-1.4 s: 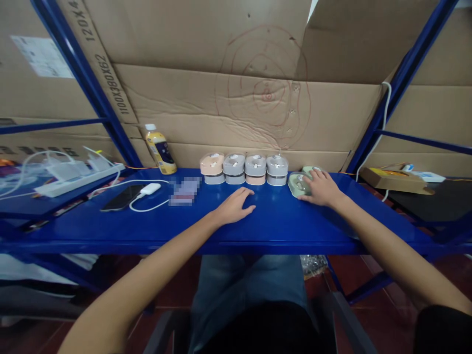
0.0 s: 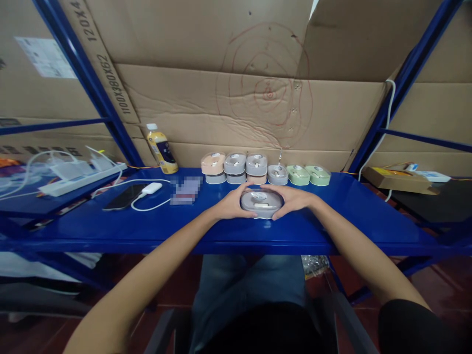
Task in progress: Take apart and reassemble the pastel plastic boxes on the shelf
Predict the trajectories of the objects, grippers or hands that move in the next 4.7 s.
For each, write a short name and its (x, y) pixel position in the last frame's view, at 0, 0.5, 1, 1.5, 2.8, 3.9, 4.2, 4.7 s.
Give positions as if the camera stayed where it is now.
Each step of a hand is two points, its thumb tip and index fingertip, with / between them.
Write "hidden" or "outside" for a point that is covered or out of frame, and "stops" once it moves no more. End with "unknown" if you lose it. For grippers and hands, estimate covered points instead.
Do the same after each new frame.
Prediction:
gray plastic soap box: (261, 203) (260, 201) (245, 180) (262, 201) (318, 161) (318, 165) stops
gray plastic soap box: (277, 175) (277, 175) (277, 175) (277, 175) (277, 175) (265, 198) (262, 206) (260, 202)
left hand: (256, 217)/(256, 183) (257, 211)/(260, 193) (240, 184)/(240, 185) (258, 213)/(261, 196) (255, 201)/(250, 180) (256, 205)/(250, 181) (257, 218)/(255, 180) (257, 211)/(259, 201)
right hand: (271, 221)/(256, 188) (275, 191)/(271, 176) (277, 179)/(275, 173) (275, 182)/(272, 174) (310, 163)/(327, 156) unknown

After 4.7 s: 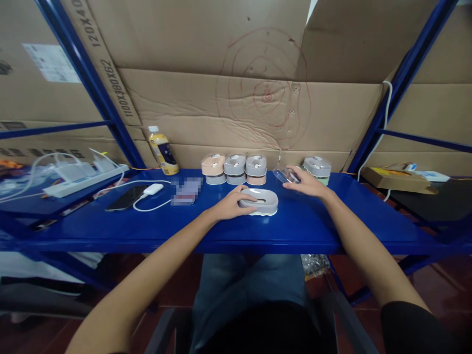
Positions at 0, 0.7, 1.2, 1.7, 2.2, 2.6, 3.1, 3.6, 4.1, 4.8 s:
gray plastic soap box: (259, 202) (260, 202) (259, 200) (265, 199) (276, 181) (276, 178) (275, 174) stops
gray plastic soap box: (256, 165) (256, 165) (256, 165) (256, 165) (256, 165) (255, 165) (261, 162) (260, 199) (257, 193) (250, 184)
left hand: (257, 211)/(258, 201) (256, 210)/(258, 198) (259, 217)/(252, 180) (255, 208)/(249, 184) (250, 200)/(248, 188) (250, 200)/(249, 189) (251, 197)/(246, 183) (253, 213)/(254, 185) (254, 208)/(250, 180) (246, 197)/(242, 179)
right hand: (281, 186)/(281, 168) (281, 182)/(285, 165) (257, 216)/(246, 189) (266, 221)/(257, 188) (276, 192)/(280, 175) (249, 173)/(262, 157) (257, 171)/(263, 155) (272, 214)/(256, 189) (261, 202)/(257, 180) (277, 189)/(281, 179)

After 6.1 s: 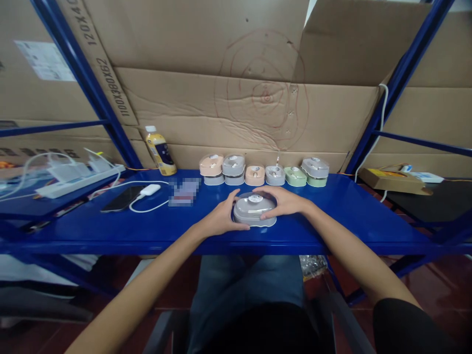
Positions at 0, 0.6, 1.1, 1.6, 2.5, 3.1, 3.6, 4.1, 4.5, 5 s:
gray plastic soap box: (254, 209) (259, 199) (293, 165) stops
peach plastic soap box: (254, 175) (254, 175) (254, 175) (254, 175) (256, 200) (249, 186) (255, 197) stops
left hand: (250, 229)/(242, 189) (250, 225)/(240, 188) (249, 220)/(242, 191) (249, 220)/(244, 192) (254, 213)/(252, 178) (245, 190)/(246, 191) (254, 203)/(253, 196) (259, 214)/(251, 177) stops
right hand: (261, 221)/(250, 193) (264, 210)/(258, 184) (285, 167)/(298, 158) (263, 173)/(269, 159) (254, 199)/(253, 177) (274, 192)/(276, 178) (274, 188)/(276, 172) (261, 206)/(250, 185) (253, 209)/(247, 187) (251, 201)/(251, 185)

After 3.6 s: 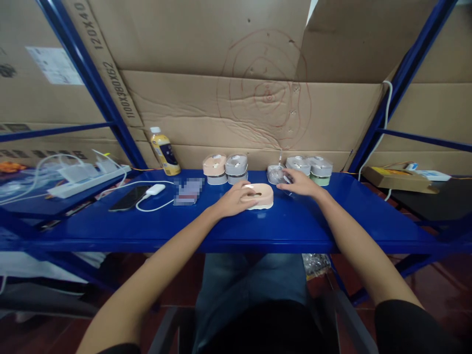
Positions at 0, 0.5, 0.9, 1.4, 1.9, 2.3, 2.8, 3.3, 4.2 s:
peach plastic soap box: (257, 196) (260, 198) (262, 199) (260, 196) (259, 196) (260, 190) (255, 176) (257, 172) (257, 172)
gray plastic soap box: (237, 164) (237, 164) (237, 164) (237, 164) (237, 164) (237, 164) (237, 164) (246, 163) (260, 196)
left hand: (256, 201)/(256, 195) (262, 212)/(253, 176) (261, 212)/(255, 177) (260, 210)/(255, 179) (258, 211)/(253, 179) (244, 190)/(244, 177) (242, 179)/(246, 161) (247, 182)/(253, 163) (257, 217)/(254, 183)
right hand: (276, 187)/(278, 171) (263, 205)/(253, 184) (256, 208)/(249, 186) (253, 200)/(254, 184) (253, 200)/(255, 183) (263, 206)/(262, 182) (254, 188)/(258, 174) (258, 182)/(261, 162) (263, 215)/(258, 188)

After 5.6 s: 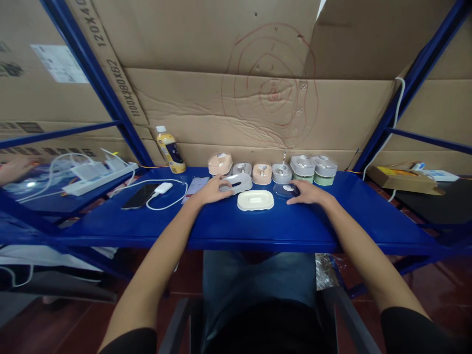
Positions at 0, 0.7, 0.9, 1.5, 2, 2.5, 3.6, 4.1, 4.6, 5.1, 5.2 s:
gray plastic soap box: (237, 184) (258, 196) (258, 195) (259, 197) (260, 199) stops
left hand: (234, 193)/(232, 190) (253, 208)/(256, 189) (254, 209)/(253, 183) (257, 214)/(257, 182) (258, 215)/(260, 184) (260, 215)/(257, 178) (258, 215)/(257, 177) stops
right hand: (286, 204)/(286, 185) (285, 197)/(287, 179) (278, 196)/(279, 173) (261, 213)/(252, 185) (262, 213)/(253, 186) (266, 212)/(253, 186) (265, 214)/(254, 184) stops

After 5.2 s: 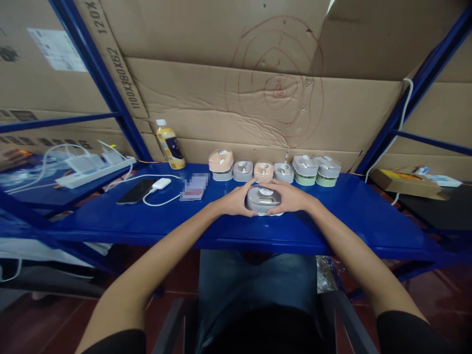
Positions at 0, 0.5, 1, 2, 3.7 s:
gray plastic soap box: (264, 199) (264, 201) (275, 161) (283, 163) (285, 163)
peach plastic soap box: (221, 160) (221, 160) (221, 160) (248, 164) (266, 197)
left hand: (257, 216)/(258, 178) (256, 217)/(259, 178) (243, 182)/(238, 162) (244, 178)/(245, 157) (257, 206)/(262, 200)
right hand: (267, 216)/(256, 184) (267, 220)/(257, 185) (272, 174)/(281, 154) (267, 181)/(269, 162) (288, 180)/(286, 170)

